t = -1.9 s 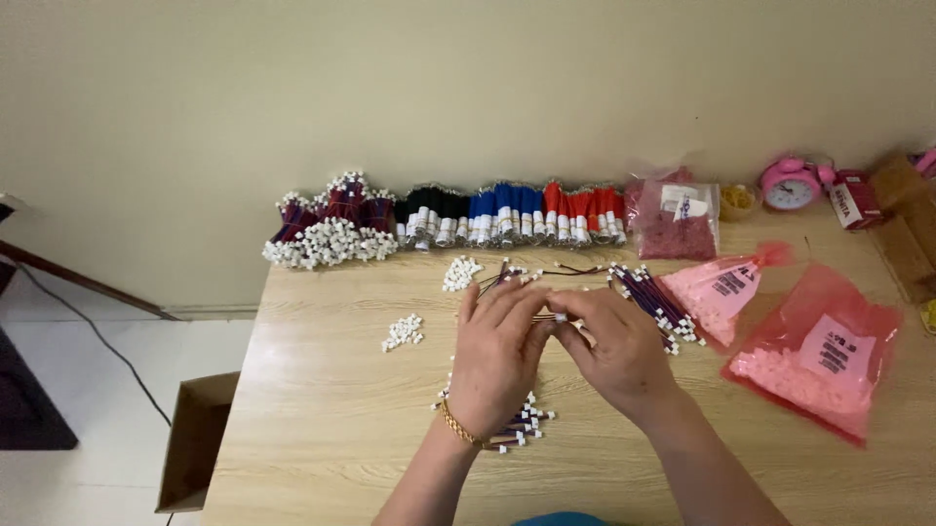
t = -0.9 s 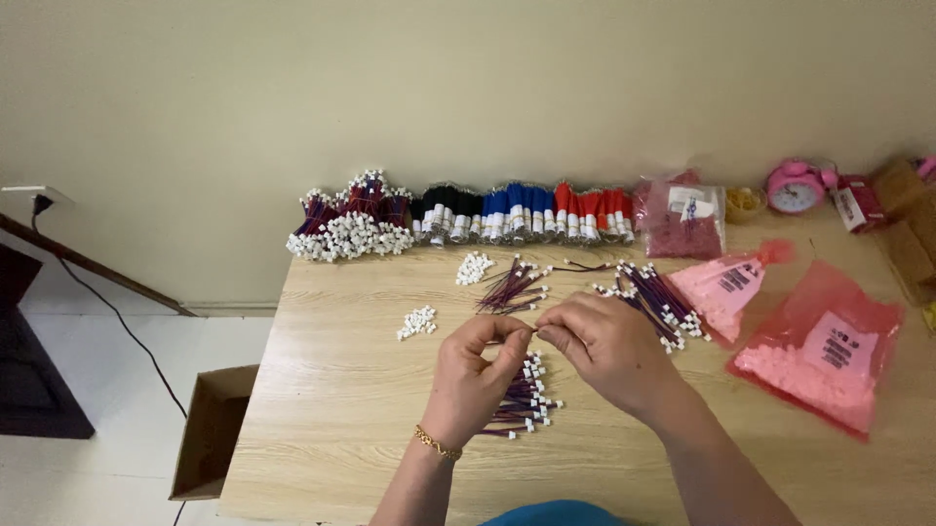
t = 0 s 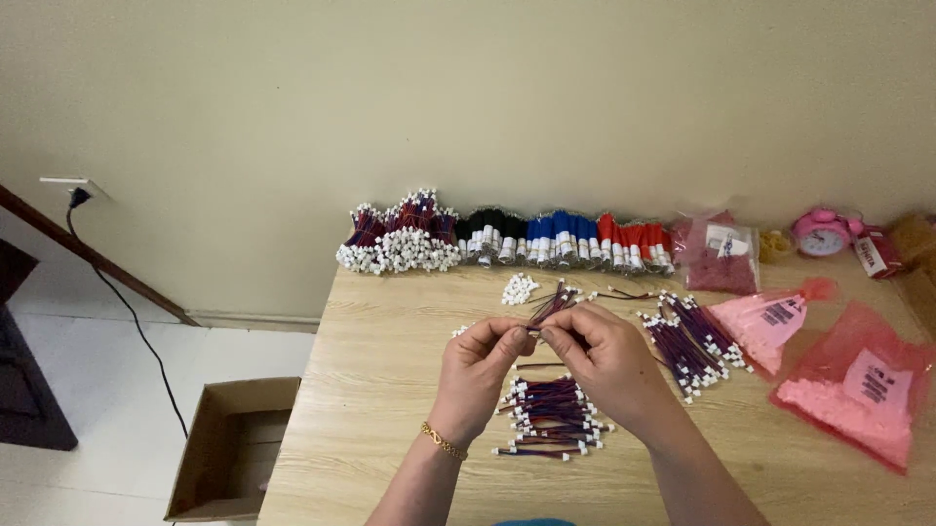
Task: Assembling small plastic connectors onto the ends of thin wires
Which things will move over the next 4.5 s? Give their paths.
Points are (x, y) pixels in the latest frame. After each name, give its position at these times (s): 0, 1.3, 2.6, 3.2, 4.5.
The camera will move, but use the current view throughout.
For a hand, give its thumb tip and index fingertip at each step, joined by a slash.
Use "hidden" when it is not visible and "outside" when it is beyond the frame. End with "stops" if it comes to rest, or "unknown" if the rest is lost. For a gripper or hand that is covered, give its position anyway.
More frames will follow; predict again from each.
red and blue wire pair: (541, 333) (561, 353) (556, 350) (560, 342) (589, 337)
small white connector: hidden hidden (517, 347) (530, 340) (556, 332)
left hand: (522, 333)/(530, 333) (482, 351)/(478, 350) (506, 347)/(516, 334) (521, 340)/(529, 333) (548, 331)/(556, 322)
right hand: (543, 331)/(541, 336) (547, 352)/(547, 353) (530, 347)/(536, 355) (540, 337)/(542, 344) (578, 323)/(584, 335)

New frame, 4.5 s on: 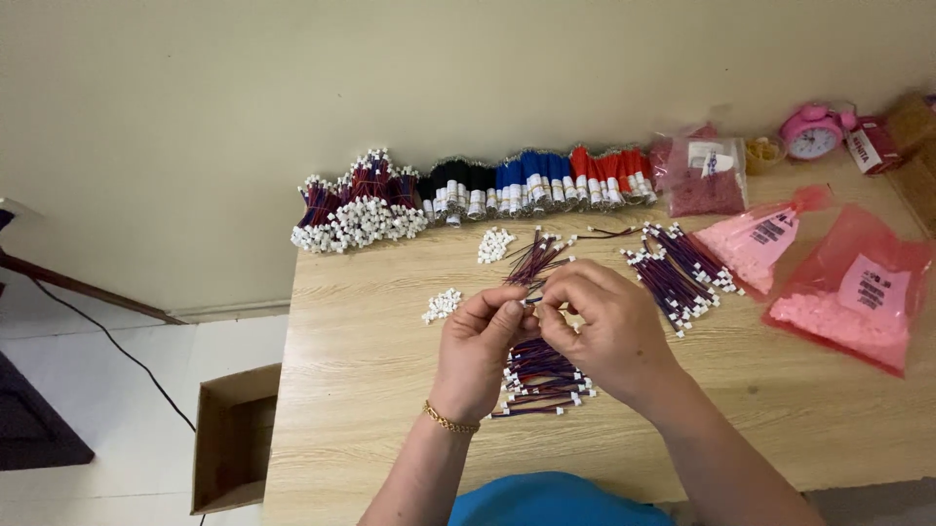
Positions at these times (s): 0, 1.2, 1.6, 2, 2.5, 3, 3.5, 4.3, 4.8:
red and blue wire pair: (559, 307) (535, 334) hidden hidden hidden hidden hidden hidden hidden
red and blue wire pair: hidden (551, 278) (553, 273) (562, 296) (533, 307) (536, 296) (532, 293) (550, 303) (552, 300)
small white connector: (525, 302) (501, 322) hidden hidden hidden hidden hidden hidden hidden
left hand: (516, 303)/(524, 290) (498, 325)/(499, 313) (553, 277)/(552, 247) (538, 313)/(547, 306) (522, 310)/(526, 310) (507, 299)/(514, 297) (509, 295)/(516, 300) (462, 305)/(452, 291) (457, 298)/(456, 298)
right hand: (542, 298)/(549, 312) (562, 285)/(565, 286) (573, 279)/(571, 264) (585, 288)/(585, 276) (536, 306)/(534, 299) (547, 300)/(541, 302) (541, 286)/(531, 281) (536, 305)/(537, 308) (536, 303)/(538, 304)

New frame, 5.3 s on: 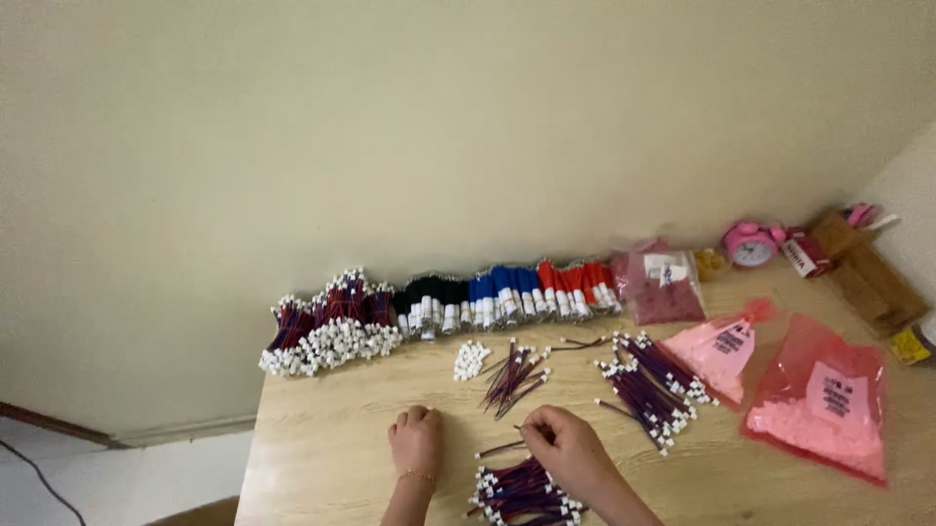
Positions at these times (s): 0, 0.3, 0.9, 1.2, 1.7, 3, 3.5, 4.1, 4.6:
red and blue wire pair: (541, 434) (540, 433) (555, 421) (542, 436) (529, 428) (529, 427) (526, 426) (524, 426) (518, 424)
small white connector: hidden hidden (477, 382) (489, 417) stops
left hand: (433, 426)/(436, 420) (440, 422)/(436, 420) (471, 390)/(477, 379) (478, 418)/(493, 399) (477, 415)/(497, 400) (476, 418)/(481, 402) (471, 422)/(480, 404) (477, 422)/(482, 407) (478, 422)/(485, 410)
right hand: (525, 431)/(530, 440) (524, 432)/(529, 443) (531, 420)/(532, 432) (516, 436)/(516, 447) (500, 432)/(500, 438) (499, 426)/(504, 435) (495, 430)/(501, 440) (498, 427)/(503, 436) (495, 424)/(500, 432)

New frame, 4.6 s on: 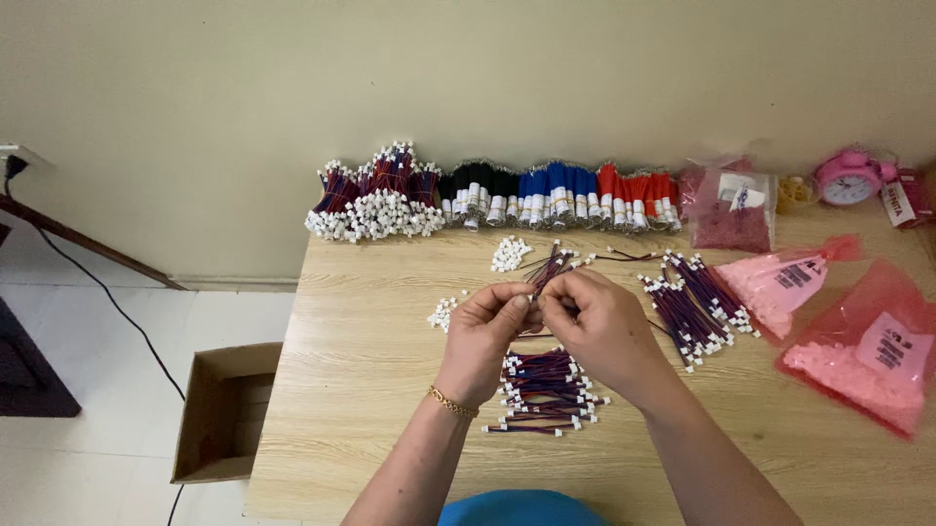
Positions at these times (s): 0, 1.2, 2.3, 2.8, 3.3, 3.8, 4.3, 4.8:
red and blue wire pair: (565, 304) (563, 303) (534, 362) hidden hidden hidden hidden hidden
red and blue wire pair: hidden hidden (558, 283) (566, 300) (565, 310) (544, 313) (531, 311) (535, 316)
small white connector: (529, 298) (531, 295) (502, 354) hidden hidden hidden hidden hidden
left hand: (522, 298)/(530, 289) (522, 294)/(530, 284) (498, 357)/(500, 353) (559, 312)/(562, 283) (548, 319)/(554, 316) (518, 319)/(521, 322) (511, 310)/(520, 310) (514, 320)/(521, 323)
right hand: (544, 298)/(547, 307) (545, 287)/(557, 299) (570, 282)/(581, 289) (581, 292)/(589, 281) (579, 305)/(584, 288) (550, 310)/(552, 296) (542, 314)/(541, 317) (541, 313)/(536, 303)

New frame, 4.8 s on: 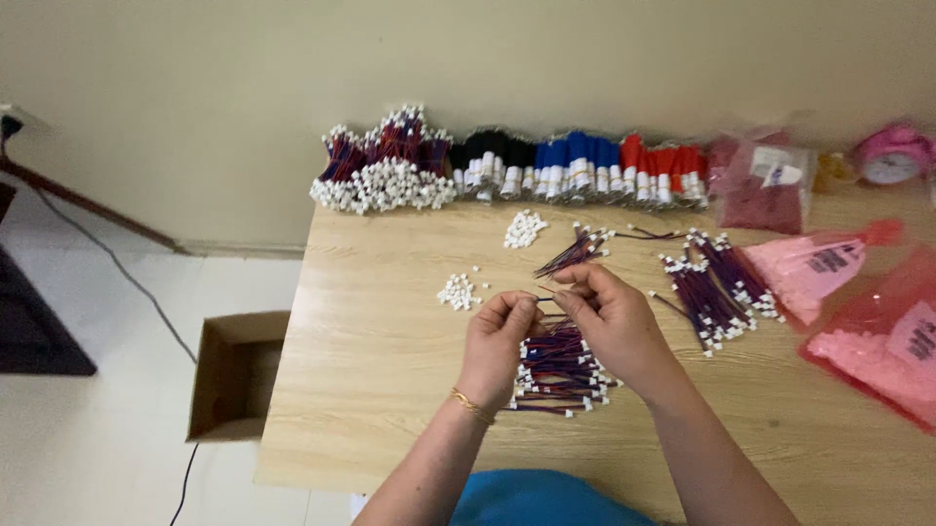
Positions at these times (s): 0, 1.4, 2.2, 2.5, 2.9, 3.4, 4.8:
red and blue wire pair: (553, 298) (578, 285) (575, 320) (577, 315) (579, 311) (572, 302) (567, 307)
small white connector: hidden (527, 276) (536, 310) (536, 308) (539, 305) (536, 296) (539, 304)
left hand: (529, 301)/(537, 305) (522, 274)/(526, 267) (528, 307)/(539, 296) (526, 307)/(537, 296) (528, 301)/(539, 294) (530, 293)/(539, 286) (535, 306)/(539, 300)
right hand: (560, 296)/(555, 285) (559, 286)/(561, 288) (554, 319)/(561, 324) (556, 314)/(557, 320) (556, 314)/(556, 319) (555, 301)/(549, 307) (550, 305)/(560, 305)

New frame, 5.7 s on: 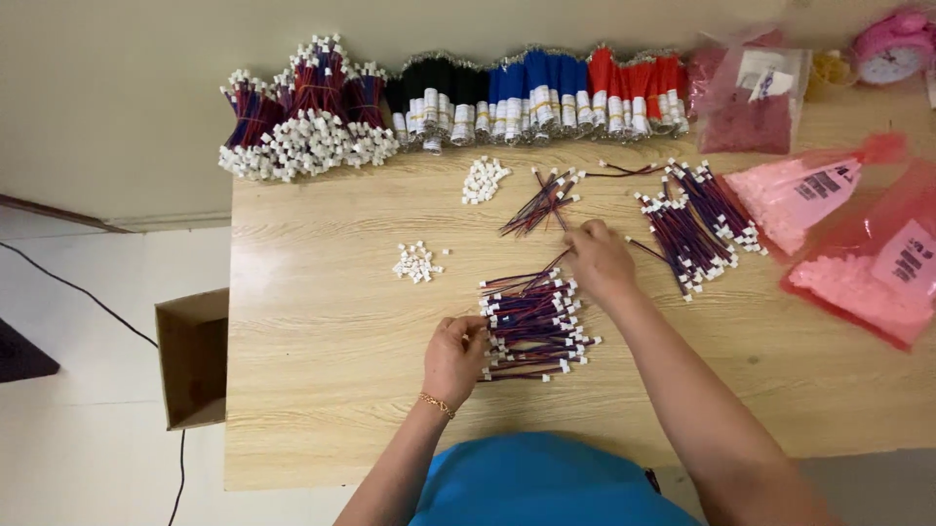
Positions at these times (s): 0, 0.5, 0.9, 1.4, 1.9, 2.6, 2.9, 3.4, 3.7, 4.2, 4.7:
red and blue wire pair: hidden (542, 234) (533, 308) (537, 305) (512, 300) (496, 299) (519, 294) (531, 276) (536, 270) (539, 299) (542, 311)
small white connector: hidden hidden hidden hidden hidden hidden hidden hidden hidden (489, 290) (502, 305)
left hand: (481, 334)/(484, 325) (466, 299)/(465, 278) (540, 311)/(545, 290) (475, 314)/(479, 314) (497, 306)/(503, 305) (482, 302)/(485, 303) (447, 286)/(450, 282) (450, 250)/(448, 249) (457, 246)/(457, 241) (477, 291)/(490, 277) (492, 307)/(498, 306)
right hand: (568, 258)/(566, 245) (577, 248)/(576, 238) (541, 315)/(528, 290) (585, 304)/(588, 273) (521, 303)/(518, 306) (500, 298)/(497, 298) (503, 298)/(501, 293) (515, 280)/(515, 285) (513, 274)/(512, 279) (511, 305)/(512, 310) (519, 322)/(520, 320)

